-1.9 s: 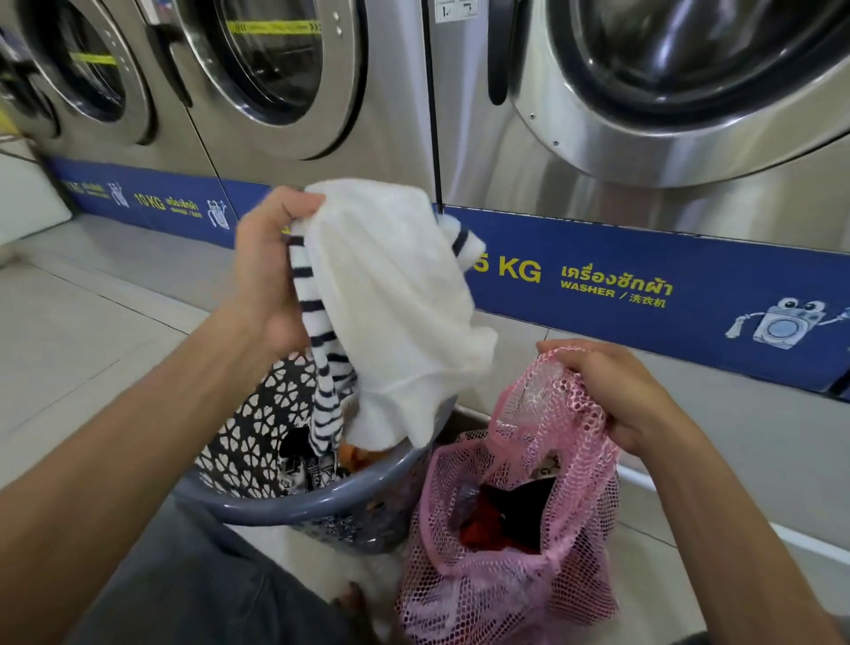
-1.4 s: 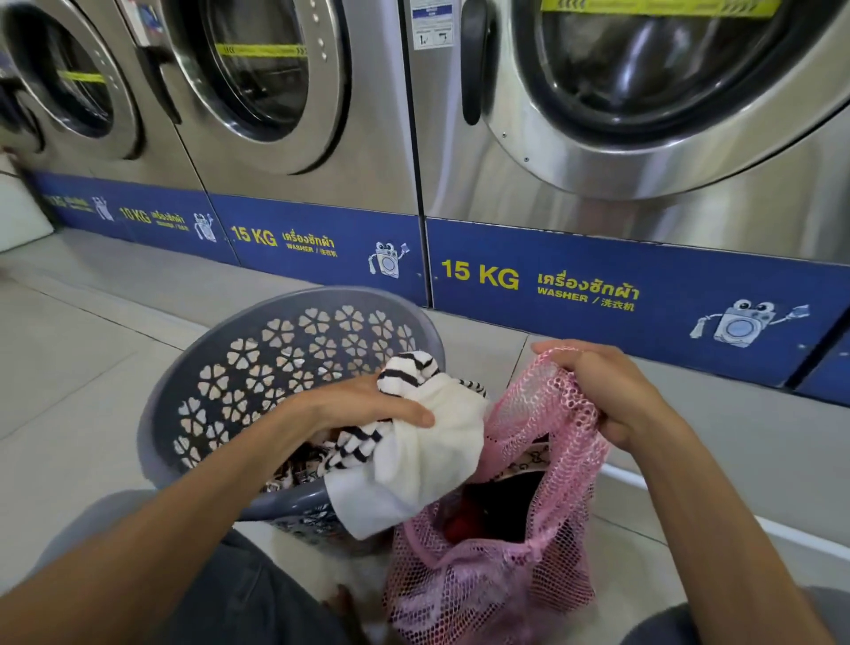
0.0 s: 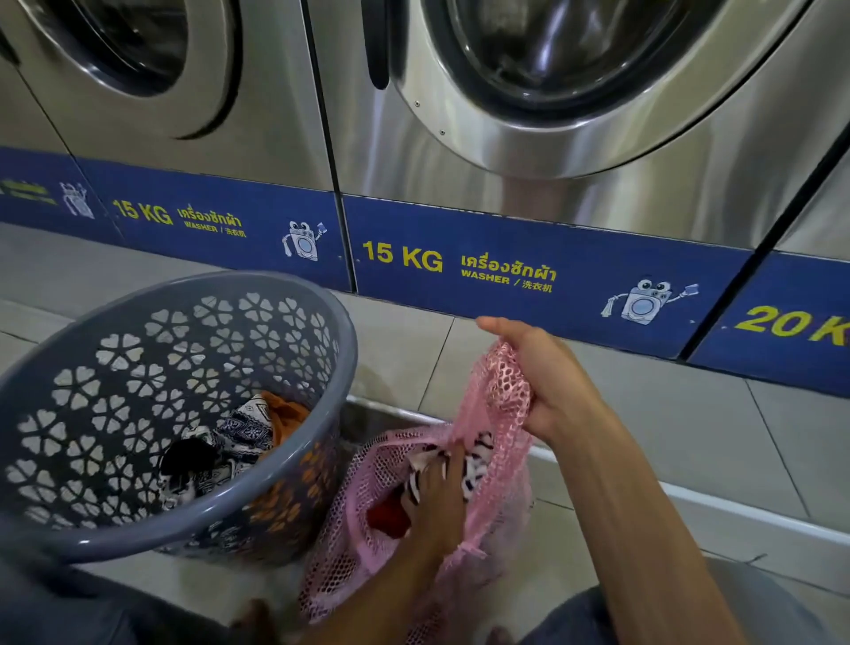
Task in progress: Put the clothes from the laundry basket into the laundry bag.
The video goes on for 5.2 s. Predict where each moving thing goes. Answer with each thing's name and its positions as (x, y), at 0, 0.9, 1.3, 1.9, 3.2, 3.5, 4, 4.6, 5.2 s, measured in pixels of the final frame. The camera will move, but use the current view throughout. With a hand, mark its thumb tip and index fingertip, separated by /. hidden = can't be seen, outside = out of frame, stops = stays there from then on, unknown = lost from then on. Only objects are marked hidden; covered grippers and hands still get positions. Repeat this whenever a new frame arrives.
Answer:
pink mesh laundry bag: (425, 532) (406, 539) (386, 514) (382, 506) (415, 590) (421, 565) (438, 518) (402, 536) (385, 520)
white and black-striped clothing: (449, 472) (405, 508) stops
orange garment: (283, 416) (283, 416) (283, 416) (279, 436) (371, 465) (472, 494) (417, 431) (363, 487) (363, 487)
left hand: (470, 479)/(451, 445) (332, 321)/(339, 318) (295, 401)/(292, 402) (300, 472)/(295, 464) (368, 375)/(358, 368) (456, 437)/(463, 446) (422, 426)/(406, 427) (411, 432)/(402, 404) (291, 433)/(306, 415)
right hand: (481, 329)/(472, 330) (423, 381)/(412, 333) (379, 353)/(377, 323) (378, 350)/(372, 318) (487, 342)/(463, 313) (492, 341)/(462, 318) (493, 316)/(469, 294) (409, 353)/(395, 338) (322, 362)/(345, 323)

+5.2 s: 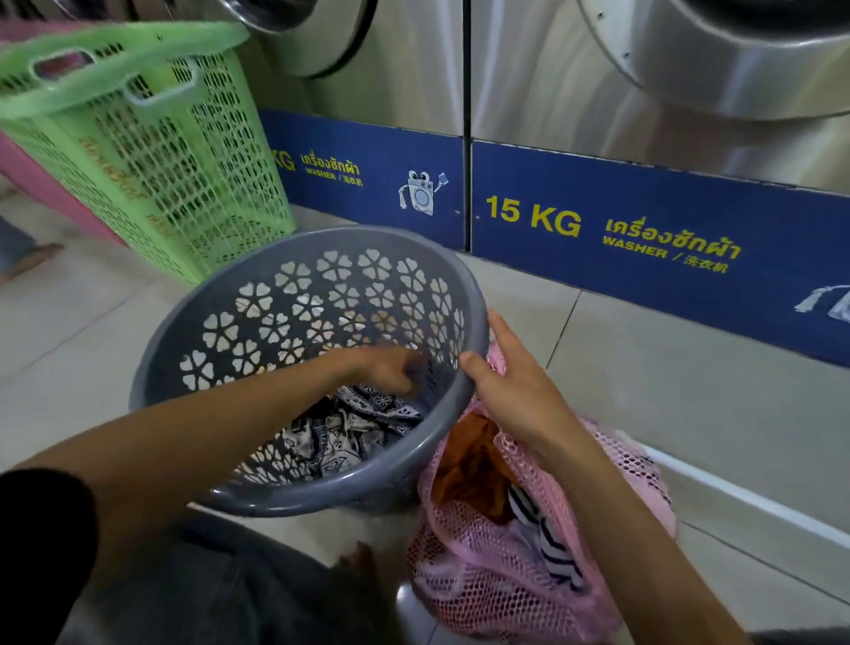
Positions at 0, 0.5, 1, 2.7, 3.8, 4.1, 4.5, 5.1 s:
pink mesh laundry bag: (525, 532) (518, 505) (520, 553) (566, 568) (581, 570) (591, 543) (575, 542) (567, 577)
black-and-white patterned garment: (348, 428) (362, 444) (364, 359) (485, 485) (599, 480) (588, 517) (561, 531) (594, 543)
left hand: (409, 402)/(422, 383) (352, 452)/(359, 419) (384, 349)/(367, 323) (480, 399)/(471, 362) (620, 530)/(628, 461) (643, 531)/(607, 505) (575, 540)/(541, 560) (630, 530)/(609, 514)
right hand: (463, 343)/(486, 298) (469, 341)/(492, 297) (470, 369)/(491, 319) (606, 329)/(593, 312) (641, 352)/(646, 311) (657, 343)/(662, 301) (660, 344)/(660, 310) (672, 365)/(677, 329)

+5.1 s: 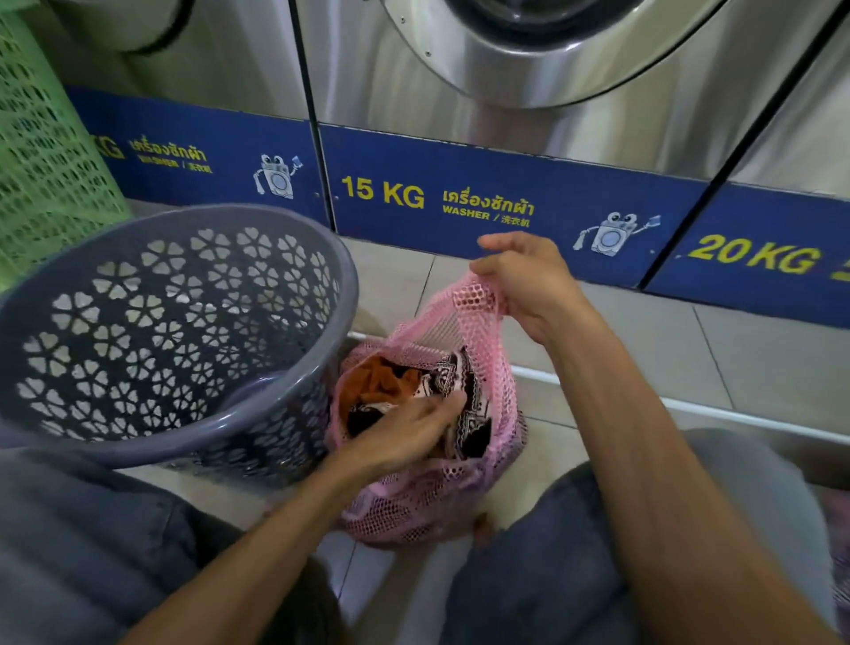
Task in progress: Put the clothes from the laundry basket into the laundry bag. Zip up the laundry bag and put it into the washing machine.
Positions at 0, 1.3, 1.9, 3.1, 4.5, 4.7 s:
pink mesh laundry bag: (432, 439) (419, 432) (411, 438) (417, 439) (452, 436) (449, 451)
black-and-white patterned garment: (445, 406) (355, 417) (355, 417) hidden hidden hidden
left hand: (465, 387)/(459, 395) (454, 363)/(457, 374) (462, 388)/(457, 377) (383, 376)/(392, 383) (450, 289)/(435, 292) (468, 455)/(457, 425)
right hand: (475, 269)/(478, 247) (489, 343)/(499, 340) (469, 408)/(479, 406) (540, 481)/(534, 478) (511, 399)/(519, 410) (492, 371)/(500, 374)

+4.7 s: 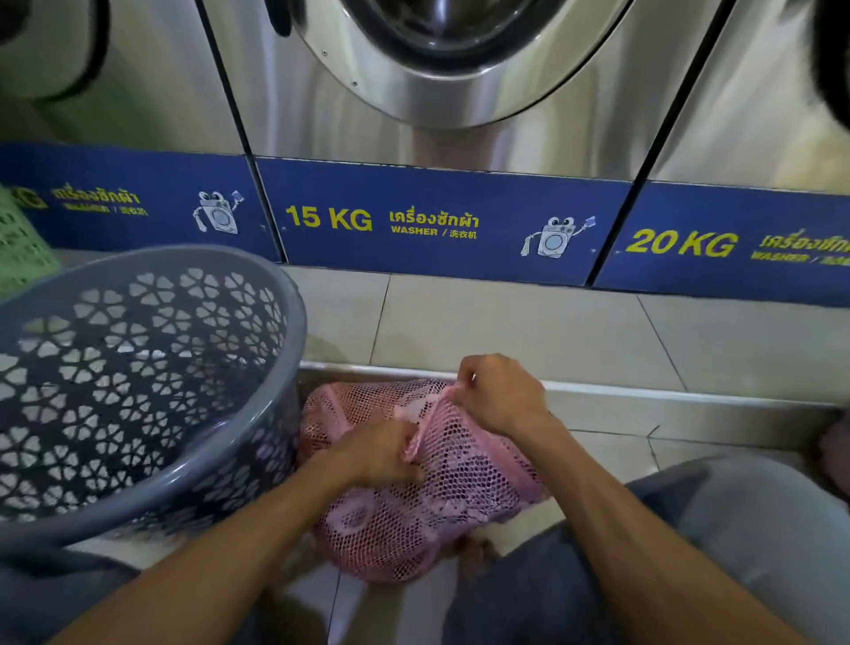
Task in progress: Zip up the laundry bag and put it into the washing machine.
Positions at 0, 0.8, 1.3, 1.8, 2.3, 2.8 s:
pink mesh laundry bag: (418, 472) (419, 486) (451, 460) (462, 242) (446, 276) (447, 271)
left hand: (438, 474)/(426, 444) (400, 469)/(344, 461) (431, 406)/(420, 407) (446, 179)/(428, 174) (437, 238)/(400, 235) (433, 232)/(397, 240)
right hand: (451, 385)/(460, 387) (455, 503)/(465, 411) (481, 425)/(485, 399) (513, 221)/(510, 219) (501, 262)/(496, 261) (510, 266)/(509, 259)

